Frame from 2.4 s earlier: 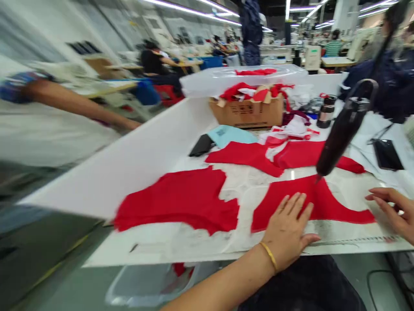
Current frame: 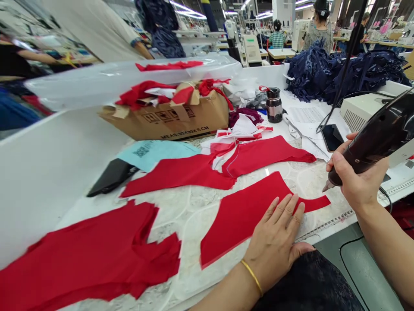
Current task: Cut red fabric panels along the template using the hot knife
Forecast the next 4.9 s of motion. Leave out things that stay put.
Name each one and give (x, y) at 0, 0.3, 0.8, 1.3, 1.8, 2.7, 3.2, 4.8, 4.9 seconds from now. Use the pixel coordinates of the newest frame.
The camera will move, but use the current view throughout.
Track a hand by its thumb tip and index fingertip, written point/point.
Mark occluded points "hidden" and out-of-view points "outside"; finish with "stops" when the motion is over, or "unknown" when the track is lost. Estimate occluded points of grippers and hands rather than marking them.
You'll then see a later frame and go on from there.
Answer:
black hot knife: (375, 140) (313, 123) (304, 118) (304, 120) (275, 169) (176, 232) (182, 226) (162, 253) (174, 238)
left hand: (317, 247)/(305, 204) (296, 229)/(285, 195) (299, 230)/(288, 197) (300, 231)/(289, 198) (285, 269)/(262, 224) (284, 271)/(263, 230) (284, 271)/(264, 227) unknown
right hand: (326, 151)/(341, 146) (281, 138)/(296, 130) (269, 132)/(286, 125) (270, 133)/(286, 130) (248, 154)/(268, 139) (93, 264)/(124, 222) (110, 252)/(131, 218) (84, 289)/(106, 258) (93, 266)/(117, 232)

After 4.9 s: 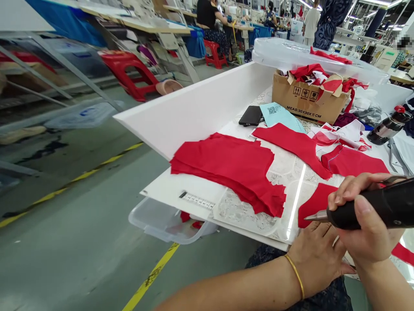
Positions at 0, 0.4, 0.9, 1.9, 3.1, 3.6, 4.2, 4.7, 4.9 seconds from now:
black hot knife: (382, 207) (401, 150) (400, 156) (397, 170) outside outside outside outside outside
left hand: (360, 266)/(346, 235) (355, 263)/(342, 216) (358, 261)/(342, 218) (362, 266)/(343, 220) (359, 262)/(336, 214) (359, 263)/(336, 215) (356, 258)/(336, 214) (318, 233)/(325, 215) (293, 228)/(316, 214)
right hand: (352, 193)/(368, 181) (356, 146)/(370, 144) unknown

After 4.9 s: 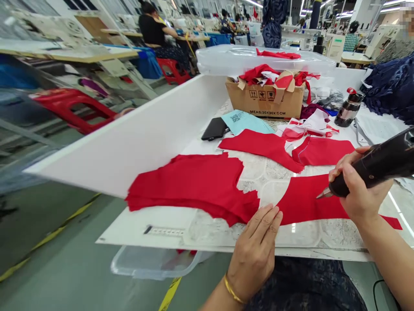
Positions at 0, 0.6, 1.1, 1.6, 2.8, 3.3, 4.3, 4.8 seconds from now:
black hot knife: (376, 166) (356, 188) (376, 191) (392, 191) outside outside outside (392, 147)
red fabric panel: (317, 200) (317, 200) (317, 200) (317, 200) (317, 200) (317, 200) (317, 200) (325, 201)
left hand: (268, 231)/(287, 211) (266, 235)/(284, 220) (277, 237)/(294, 223) (296, 226)/(311, 216) (353, 249)/(342, 203) (377, 270)/(366, 214) (344, 214)/(341, 193) (287, 202)/(281, 208)
right hand: (339, 162)/(355, 153) (304, 193)/(317, 182) (338, 188)/(351, 177) (361, 183)/(375, 176) (398, 183)/(411, 181) outside outside (385, 208)/(389, 201)

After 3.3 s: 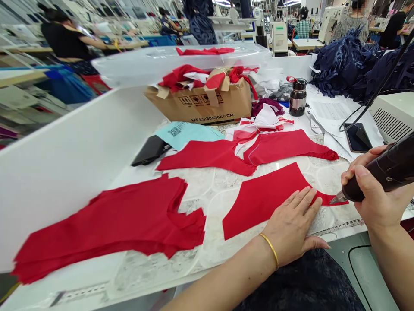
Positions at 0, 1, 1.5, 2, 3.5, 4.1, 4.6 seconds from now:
black hot knife: (385, 171) (391, 173) (335, 128) stops
red fabric panel: (272, 197) (272, 197) (279, 198) (206, 174) (113, 220) stops
left hand: (332, 253)/(321, 200) (295, 208)/(293, 186) (239, 212)/(229, 221) (143, 172)/(138, 175) (256, 160)/(259, 166) (254, 159)/(259, 163) (272, 166)/(262, 155)
right hand: (351, 164)/(365, 154) (358, 165)/(373, 154) (329, 192)/(337, 182) (238, 193)/(255, 187) (288, 159)/(286, 154) (283, 154)/(281, 157) (284, 151)/(284, 156)

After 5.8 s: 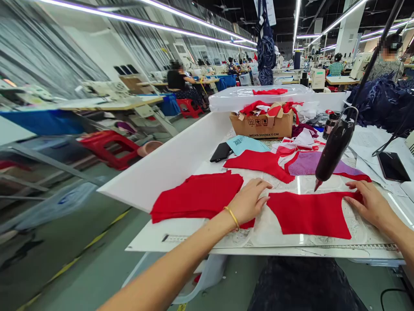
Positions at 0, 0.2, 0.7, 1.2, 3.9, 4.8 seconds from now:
red fabric panel: (312, 213) (311, 204) (301, 209) (310, 215) (303, 214) (303, 214)
sheer red mesh panel: hidden hidden hidden hidden (307, 161) (315, 164)
left hand: (268, 200)/(273, 197) (265, 213)/(282, 207) (256, 222)/(278, 217) (285, 200)/(291, 201) (278, 182)/(280, 174) (271, 175)/(270, 164)
right hand: (344, 192)/(345, 188) (353, 193)/(348, 187) (350, 194)/(344, 192) (357, 191)/(352, 191) (318, 201)/(311, 200) (286, 160)/(286, 163)

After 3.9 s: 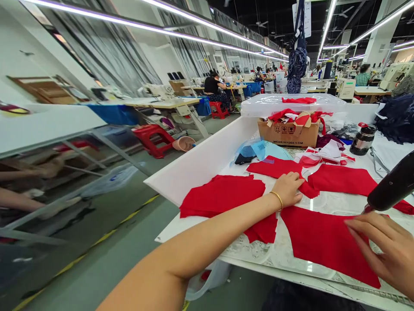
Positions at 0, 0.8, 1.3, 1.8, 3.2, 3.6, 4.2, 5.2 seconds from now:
black hot knife: (393, 186) (393, 186) (393, 186) (393, 186) outside outside outside outside
sheer red mesh panel: (343, 180) (350, 183) (331, 238) (351, 288) (336, 221) stops
left hand: (300, 195)/(303, 185) (294, 185)/(294, 174) (276, 203)/(275, 211) (297, 241)/(286, 245) (351, 282)/(352, 235) (350, 280)/(355, 232) (379, 271)/(370, 226) (398, 275)/(383, 229)
right hand: (357, 229)/(347, 226) (315, 174)/(315, 176) (393, 240)/(394, 233) unknown

